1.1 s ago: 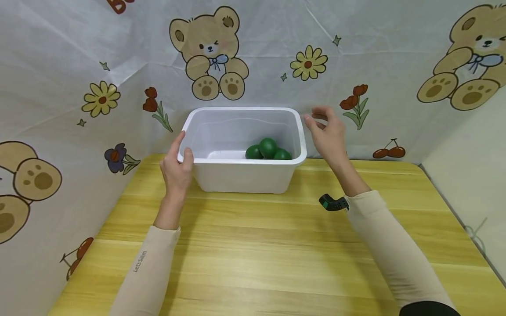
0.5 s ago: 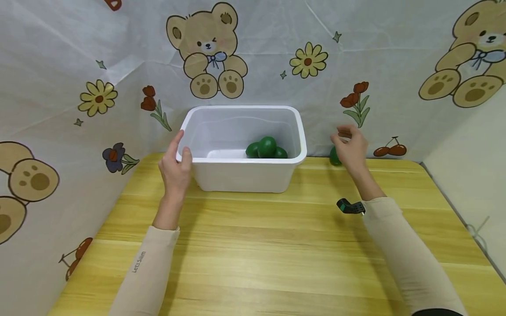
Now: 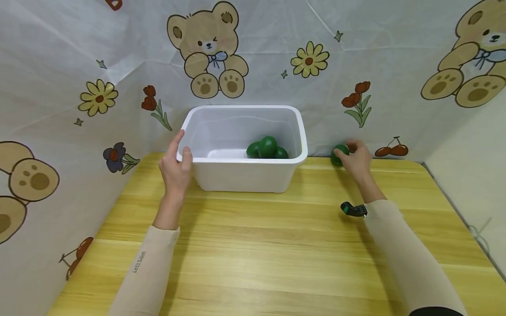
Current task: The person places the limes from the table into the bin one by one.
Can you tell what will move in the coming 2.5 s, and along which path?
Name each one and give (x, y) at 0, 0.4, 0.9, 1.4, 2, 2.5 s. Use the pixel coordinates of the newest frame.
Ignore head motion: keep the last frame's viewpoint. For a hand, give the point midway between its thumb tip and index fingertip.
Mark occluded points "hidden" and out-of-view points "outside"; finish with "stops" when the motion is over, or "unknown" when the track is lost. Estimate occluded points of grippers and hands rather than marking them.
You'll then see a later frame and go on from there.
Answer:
green lime: (340, 155) (340, 155) (337, 137) (319, 114) (288, 106) (281, 138)
right hand: (346, 145) (344, 150) (340, 133) (322, 111) (291, 103) (307, 106)

